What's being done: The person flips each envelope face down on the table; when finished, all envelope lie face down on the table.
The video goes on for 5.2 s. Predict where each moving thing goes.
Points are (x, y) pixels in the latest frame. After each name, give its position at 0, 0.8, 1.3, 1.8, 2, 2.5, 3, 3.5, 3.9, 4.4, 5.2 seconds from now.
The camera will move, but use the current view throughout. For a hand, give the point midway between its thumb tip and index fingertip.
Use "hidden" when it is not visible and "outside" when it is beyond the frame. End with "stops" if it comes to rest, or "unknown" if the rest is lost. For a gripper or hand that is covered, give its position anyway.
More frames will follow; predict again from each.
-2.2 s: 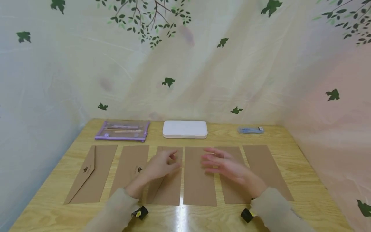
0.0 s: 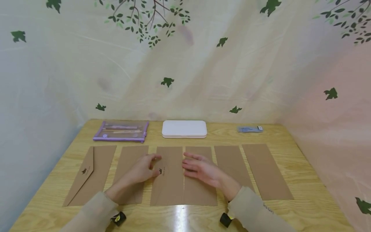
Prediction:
brown paper envelope: (169, 175) (169, 174) (165, 174) (169, 171) (168, 170) (168, 171) (167, 171) (166, 171) (165, 171) (161, 172) (158, 174)
left hand: (161, 164) (161, 164) (163, 161) (167, 158) (168, 157) (169, 155) (168, 153) (166, 150) (165, 150) (157, 153) (148, 156)
right hand: (186, 158) (187, 155) (183, 153) (179, 149) (177, 150) (175, 153) (174, 153) (174, 152) (173, 154) (172, 156) (170, 156)

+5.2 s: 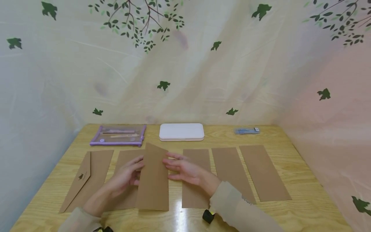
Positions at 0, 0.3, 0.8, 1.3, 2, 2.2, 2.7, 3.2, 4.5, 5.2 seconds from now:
left hand: (145, 160) (144, 162) (145, 163) (148, 166) (152, 169) (154, 169) (138, 163) (126, 161) (119, 165) (119, 166)
right hand: (167, 158) (169, 158) (170, 158) (171, 158) (171, 159) (171, 159) (161, 163) (147, 165) stops

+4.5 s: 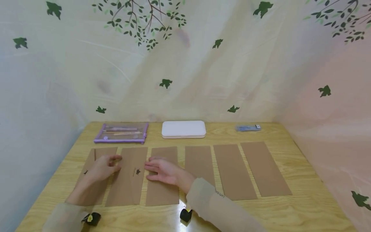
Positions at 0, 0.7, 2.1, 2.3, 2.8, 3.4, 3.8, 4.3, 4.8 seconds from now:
brown paper envelope: (129, 175) (128, 176) (128, 175) (129, 175) (130, 173) (126, 172) (123, 172) (117, 174) (121, 176)
left hand: (122, 162) (123, 163) (124, 163) (123, 163) (128, 161) (129, 155) (124, 152) (117, 155) (114, 160)
right hand: (149, 161) (148, 162) (149, 157) (148, 157) (143, 157) (134, 160) (131, 164) (131, 170) (138, 165)

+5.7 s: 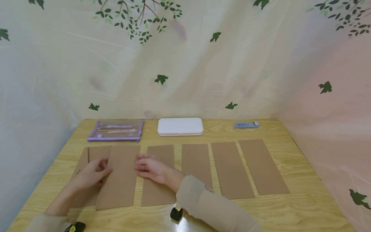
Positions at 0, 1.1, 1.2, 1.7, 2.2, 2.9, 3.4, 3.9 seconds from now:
left hand: (112, 164) (115, 164) (115, 164) (108, 163) (84, 163) (78, 166) stops
right hand: (136, 160) (135, 160) (135, 160) (127, 157) (107, 164) (106, 167) stops

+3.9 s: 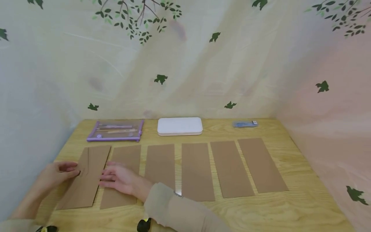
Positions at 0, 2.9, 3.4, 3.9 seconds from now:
brown paper envelope: (86, 176) (76, 174) (79, 175) (82, 177)
right hand: (106, 169) (93, 174) (97, 172) (102, 168)

